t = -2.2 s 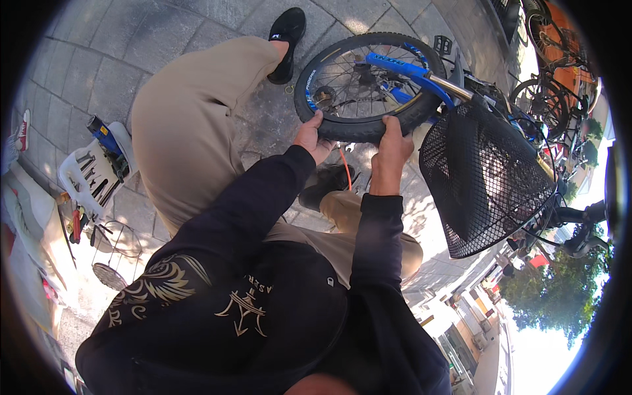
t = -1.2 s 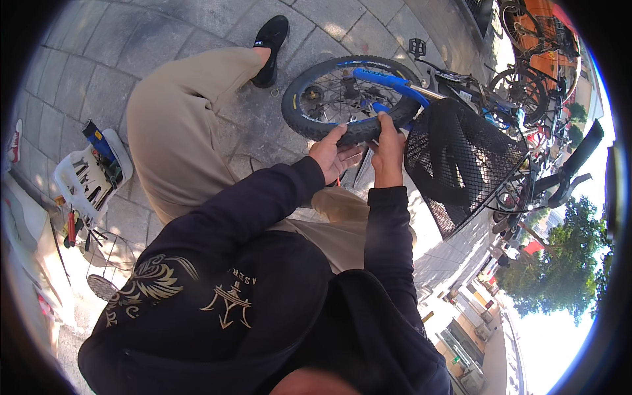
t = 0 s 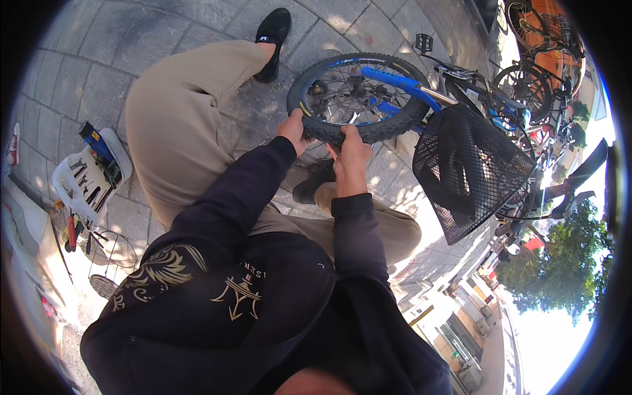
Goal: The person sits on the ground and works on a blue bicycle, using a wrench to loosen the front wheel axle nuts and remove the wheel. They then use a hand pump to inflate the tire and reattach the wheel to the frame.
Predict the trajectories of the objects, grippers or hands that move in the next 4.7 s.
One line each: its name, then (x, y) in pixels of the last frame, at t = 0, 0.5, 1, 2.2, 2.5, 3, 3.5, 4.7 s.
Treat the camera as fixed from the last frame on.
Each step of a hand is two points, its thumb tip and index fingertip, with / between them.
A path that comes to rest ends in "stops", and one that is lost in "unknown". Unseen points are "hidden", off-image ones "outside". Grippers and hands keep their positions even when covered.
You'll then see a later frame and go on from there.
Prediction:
blue bicycle with black basket: (425, 95) (421, 99) (423, 101) (421, 105) (420, 103) (415, 103) (409, 110) (423, 94)
left hand: (301, 109)/(309, 115) (301, 117)/(310, 125) (319, 125)/(331, 136) (298, 121)/(308, 122) (312, 128)/(325, 131) (297, 113)/(283, 129) (322, 107)/(323, 94) (338, 107)/(330, 100)
right hand: (350, 123)/(350, 125) (348, 129)/(346, 133) (376, 127)/(370, 131) (338, 138)/(338, 138) (350, 137)/(348, 139) (314, 148)/(315, 152) (302, 134)/(286, 128) (321, 132)/(300, 128)

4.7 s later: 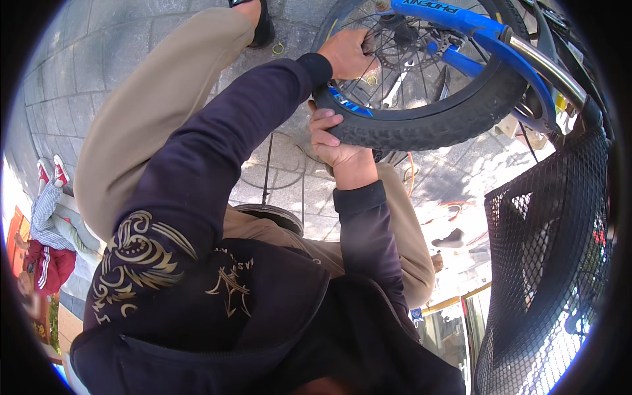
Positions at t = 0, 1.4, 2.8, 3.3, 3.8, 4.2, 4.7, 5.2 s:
blue bicycle with black basket: (504, 44) (482, 55) hidden hidden outside outside outside outside
left hand: (372, 66)/(360, 57) (376, 78)/(365, 61) (358, 86)/(353, 96) (365, 117)/(355, 127) (361, 104)/(358, 115) (341, 87)/(342, 106) (322, 53)/(332, 67) (295, 59)/(320, 66)
right hand: (351, 106)/(315, 107) (516, 388)/(529, 371) unknown

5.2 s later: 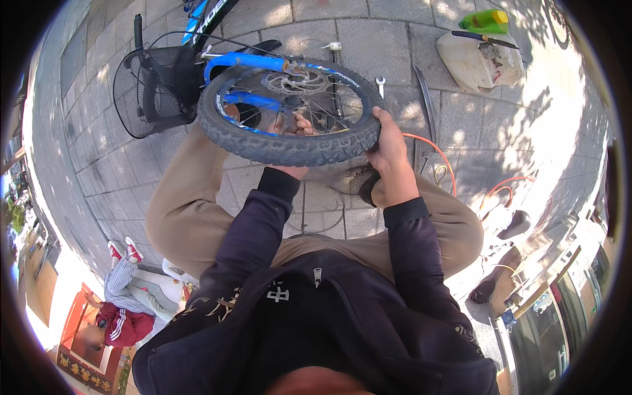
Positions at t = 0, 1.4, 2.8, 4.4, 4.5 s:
blue bicycle with black basket: (227, 64) (225, 61) (217, 64) (210, 64) (210, 64)
left hand: (282, 117)/(299, 115) (317, 115)/(336, 107) (308, 109)/(333, 109) (240, 120)/(242, 108) (241, 120)/(242, 111)
right hand: (377, 108)/(367, 111) (376, 113)/(363, 115) (381, 107)/(371, 114) (262, 162)/(255, 127) (262, 161)/(254, 127)

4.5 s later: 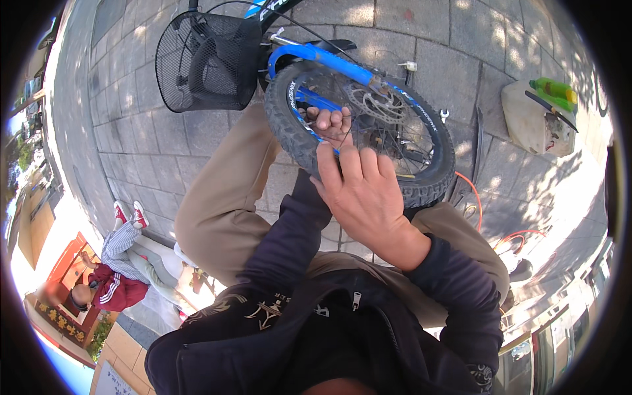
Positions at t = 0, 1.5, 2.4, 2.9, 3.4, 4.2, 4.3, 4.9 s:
blue bicycle with black basket: (288, 53) (277, 62) (274, 63) (289, 61) (300, 59) (300, 60) (301, 51) (301, 53)
left hand: (308, 126)/(312, 116) (322, 104)/(336, 99) (304, 96)/(325, 86) (293, 97)/(295, 93) (298, 89)/(294, 91) (277, 86)/(280, 89) (288, 84)/(291, 86) (276, 83)/(282, 91)
right hand: (329, 181)/(334, 146) (314, 141)/(317, 111) (353, 166)/(347, 126) (333, 164)/(326, 140) (332, 161)/(325, 134) (436, 135)/(436, 133) (461, 112)/(465, 117) (462, 118)/(453, 128)

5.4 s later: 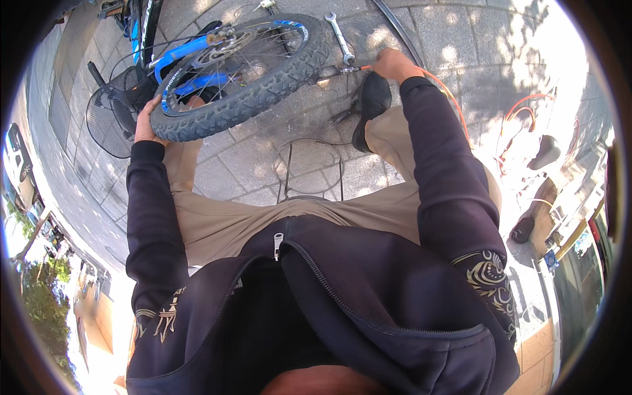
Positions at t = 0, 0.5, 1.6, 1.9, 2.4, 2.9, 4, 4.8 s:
blue bicycle with black basket: (173, 59) (171, 46) (165, 67) stops
small metal tire lever: hidden hidden outside (192, 56) (187, 74) stops
left hand: (158, 96)/(169, 93) (159, 91)/(170, 89) (171, 94)/(185, 93) (174, 88)/(185, 88) (175, 85)/(185, 81) (178, 84)/(188, 78) stops
right hand: (377, 63)/(380, 61) (376, 31)/(384, 35) outside (195, 44)/(206, 50) (191, 69)/(194, 77) (194, 64)/(194, 71) stops

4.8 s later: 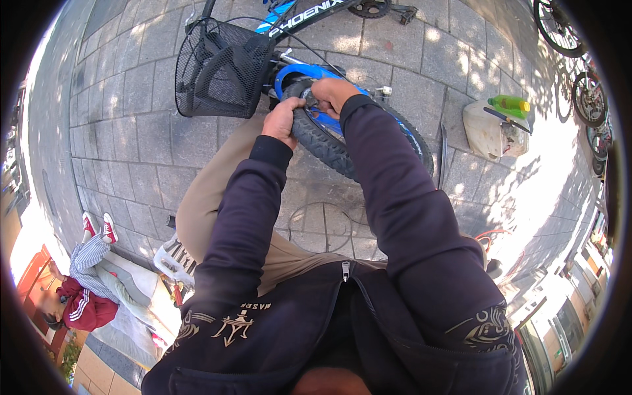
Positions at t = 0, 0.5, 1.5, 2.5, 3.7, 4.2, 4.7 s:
blue bicycle with black basket: (290, 71) (290, 70) (299, 68) (294, 71) (300, 71) (296, 68) (324, 71)
small metal tire lever: (308, 95) (306, 95) (300, 96) (307, 98) (305, 98) (301, 96) (475, 102)
left hand: (302, 100)/(306, 100) (300, 99)/(306, 100) (287, 101)/(300, 98) (288, 101)/(301, 97) (321, 141)/(319, 134) (317, 136)/(314, 137) (306, 125)/(309, 124)
right hand: (317, 90)/(319, 100) (316, 97)/(321, 108) (305, 93)/(310, 104) (314, 94)/(314, 106) (309, 95)/(317, 105) (308, 95)/(311, 105) (484, 101)/(479, 99)

